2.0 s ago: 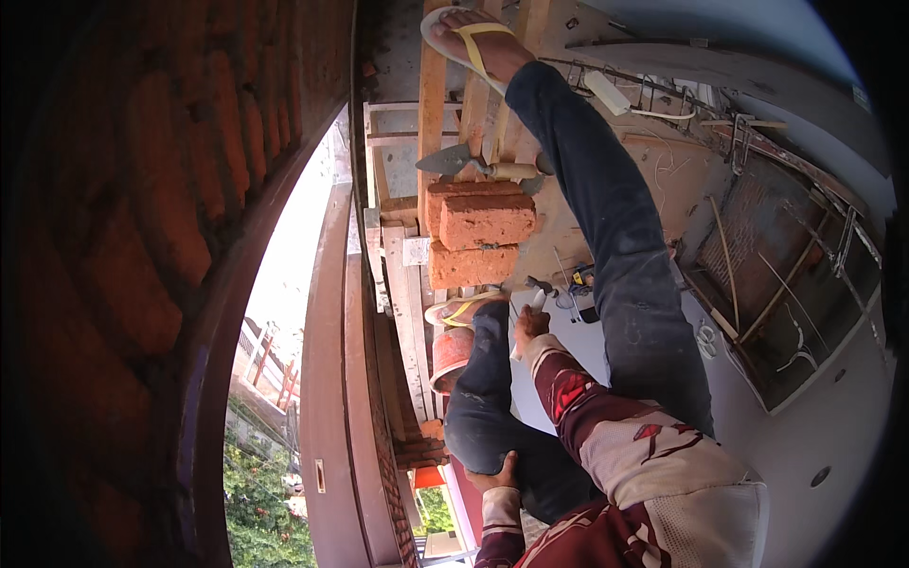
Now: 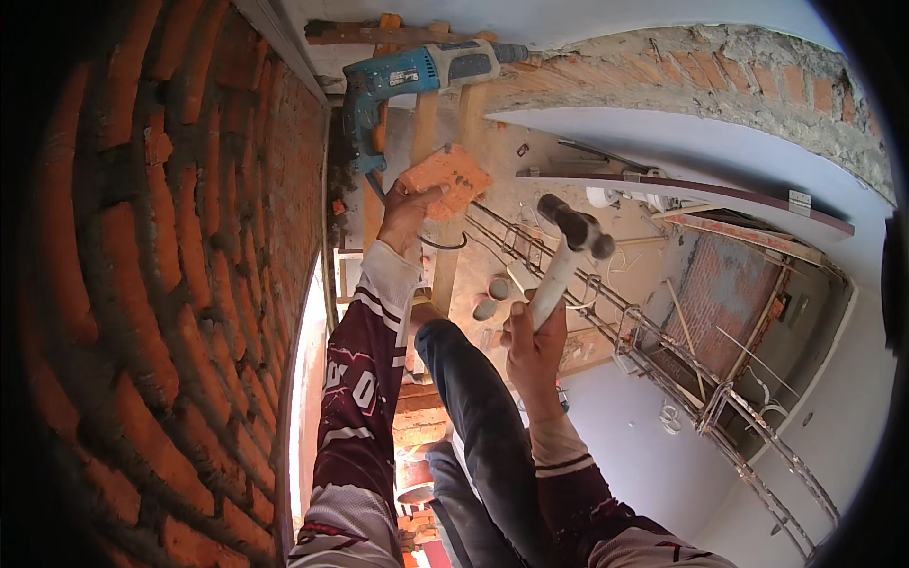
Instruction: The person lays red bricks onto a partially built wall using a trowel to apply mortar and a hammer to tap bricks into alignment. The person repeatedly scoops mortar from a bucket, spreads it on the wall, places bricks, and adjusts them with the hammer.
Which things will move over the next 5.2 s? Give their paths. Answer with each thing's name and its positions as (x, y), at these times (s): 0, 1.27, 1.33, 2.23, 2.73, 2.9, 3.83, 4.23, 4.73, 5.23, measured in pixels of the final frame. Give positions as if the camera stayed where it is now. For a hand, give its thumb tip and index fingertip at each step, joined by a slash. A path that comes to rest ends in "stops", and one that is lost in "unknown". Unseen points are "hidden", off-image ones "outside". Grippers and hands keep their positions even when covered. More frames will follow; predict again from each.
white-handled hammer: (562, 264) (498, 217) (505, 220) (674, 445) (625, 462) (692, 534) outside (642, 512) outside (617, 487)
red half brick: (446, 180) (434, 189) (433, 191) (567, 398) (527, 510) (524, 547) outside outside outside outside
left hand: (444, 186)/(433, 170) (433, 187)/(423, 177) (432, 191)/(419, 181) (559, 424)/(523, 384) (521, 534)/(512, 494) (528, 563)/(513, 532) outside outside outside outside
right hand: (521, 300)/(521, 293) (481, 249)/(493, 247) (487, 256)/(499, 257) (635, 463)/(650, 455) (602, 488)/(606, 480) (653, 560)/(660, 550) outside (614, 533)/(616, 523) outside (594, 503)/(599, 493)

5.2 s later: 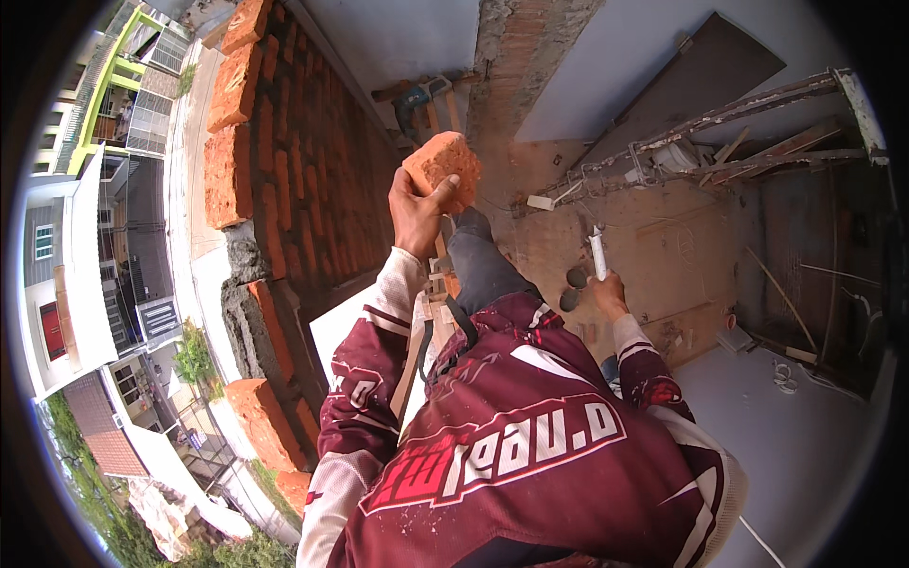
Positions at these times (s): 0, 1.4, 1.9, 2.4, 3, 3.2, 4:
white-handled hammer: (598, 253) (448, 137) (446, 171) (466, 296) (483, 302) (483, 302) (329, 199)
red half brick: (443, 169) (442, 341) (454, 331) (474, 371) (473, 379) (470, 380) (378, 267)
left hand: (454, 180)/(432, 168) (435, 315)/(427, 320) (446, 310)/(440, 316) (468, 356)/(459, 360) (465, 362)/(456, 369) (457, 359)/(450, 361) (345, 295)/(341, 291)
right hand: (589, 278)/(597, 277) (466, 145)/(465, 139) (460, 179)/(462, 171) (479, 306)/(482, 296) (497, 301)/(497, 292) (460, 324)/(465, 319) (362, 281)/(362, 270)

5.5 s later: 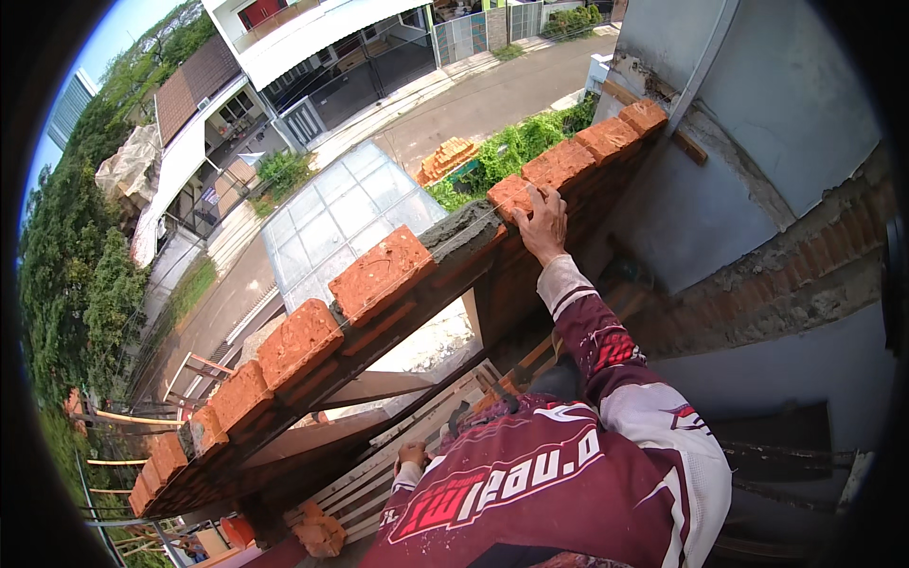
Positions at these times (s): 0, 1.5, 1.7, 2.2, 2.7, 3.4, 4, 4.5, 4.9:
white-handled hammer: (649, 383) hidden hidden hidden (522, 398) (498, 417) (488, 418) (542, 320) (597, 325)
left hand: (424, 440)/(421, 442) (421, 444)/(419, 447) (418, 427)/(416, 429) (422, 444)/(419, 447) (417, 427)/(411, 425) (446, 505)/(411, 488) (428, 497)/(401, 477) (503, 343)/(503, 325) (521, 225)/(484, 185)
right hand: (516, 210)/(531, 187) (508, 213)/(535, 201) (513, 214)/(538, 199) (568, 394)/(573, 401) (551, 376)/(559, 377) (512, 426)/(519, 429) (487, 421)/(496, 424) (539, 336)/(538, 345) (586, 338)/(586, 350)

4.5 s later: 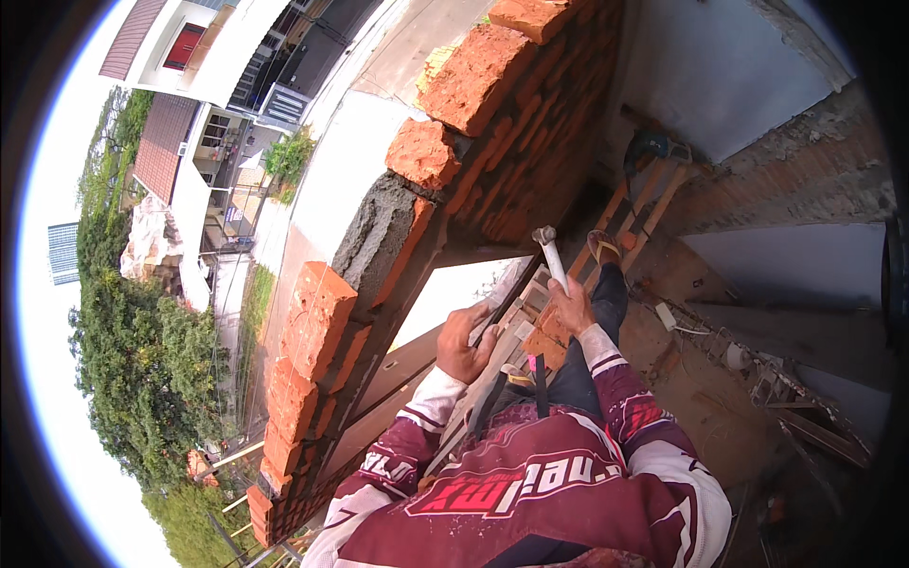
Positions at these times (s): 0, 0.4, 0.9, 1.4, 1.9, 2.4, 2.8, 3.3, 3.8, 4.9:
white-handled hammer: (552, 258) (615, 265) (448, 128) (417, 146) (422, 143) (557, 233) (555, 260) (477, 213) (481, 214) (393, 148)
left hand: (489, 330)/(482, 310) (454, 179)/(386, 147) (452, 178)/(403, 158) (451, 178)/(401, 158) (452, 180)/(402, 159) (458, 180)/(390, 144) (494, 380)/(480, 367) (463, 423)/(466, 424) (471, 399)/(468, 397) (477, 412)/(482, 414)
right hand: (550, 284)/(555, 291) (604, 286)/(610, 296) (483, 162)/(485, 120) (452, 177)/(443, 135) (454, 177)/(445, 135) (549, 260)/(559, 231) (545, 284)/(552, 262) (469, 226)/(478, 220) (476, 221)/(484, 216) (439, 163)/(438, 118)

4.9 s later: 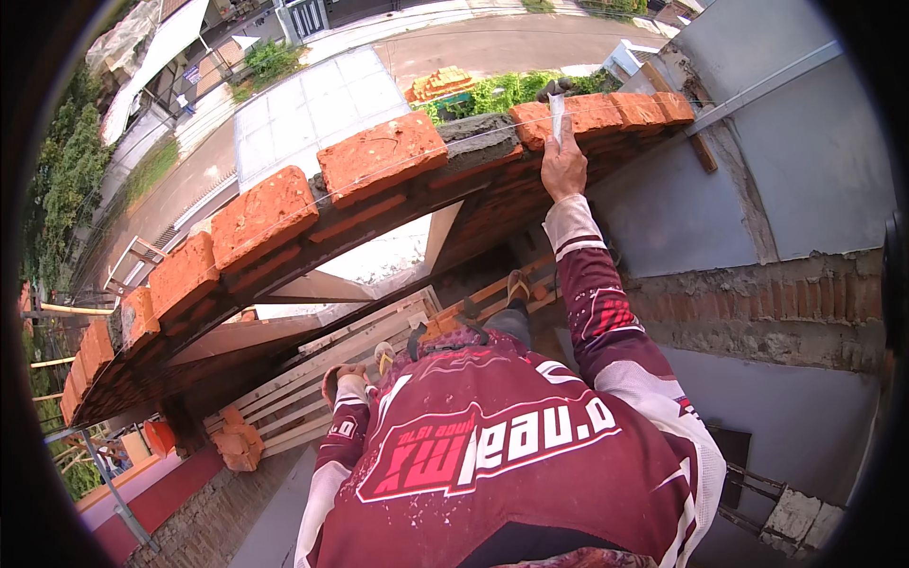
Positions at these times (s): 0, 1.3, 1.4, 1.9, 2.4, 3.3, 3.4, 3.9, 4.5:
white-handled hammer: (557, 111) (546, 119) (551, 118) (511, 249) (417, 295) (377, 404) (388, 391) (427, 402) (435, 344)
left hand: (362, 365)/(363, 370) (359, 362)/(365, 370) (363, 366)/(366, 371) (388, 341)/(387, 345) (418, 283)/(425, 288) (369, 390)/(374, 393) (381, 380)/(386, 381) (421, 389)/(429, 394) (433, 349)/(450, 352)
right hand: (548, 139)/(564, 118) (547, 140)/(559, 115) (548, 146)/(560, 123) (509, 261)/(504, 267) (470, 282)/(470, 292) (521, 333)/(528, 326) (530, 328)/(536, 321) (548, 296)/(552, 287) (441, 346)/(456, 352)

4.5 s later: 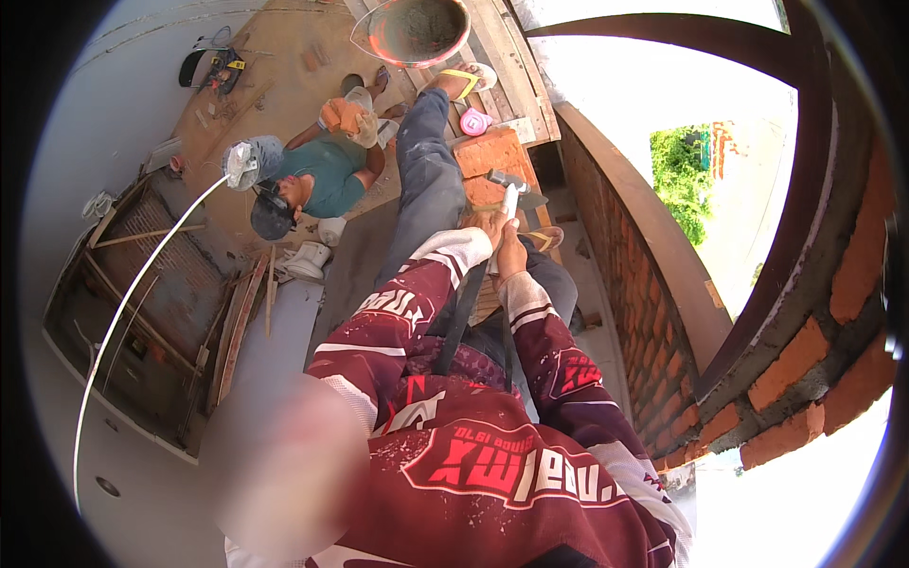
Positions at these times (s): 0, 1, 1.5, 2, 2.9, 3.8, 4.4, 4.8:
white-handled hammer: (510, 200) (484, 181) (484, 181) (484, 181) hidden hidden hidden hidden
wooden-handled trowel: (531, 203) (537, 214) (540, 220) (551, 179) outside (789, 80) (700, 245) (610, 278)
orange mortar bucket: (418, 28) (418, 28) (418, 28) (415, 1) hidden hidden hidden hidden
left hand: (508, 209)/(496, 222) (443, 210)/(427, 174) (438, 93)/(410, 94) (410, 29)/(401, 40) (324, 29)/(332, 4) unknown
right hand: (509, 217)/(493, 224) (499, 210)/(496, 213) (525, 222)/(524, 225) (535, 199)/(535, 202) (477, 61)/(510, 47) (740, 319)/(814, 227) (677, 400)/(732, 349) (638, 375)/(607, 325)

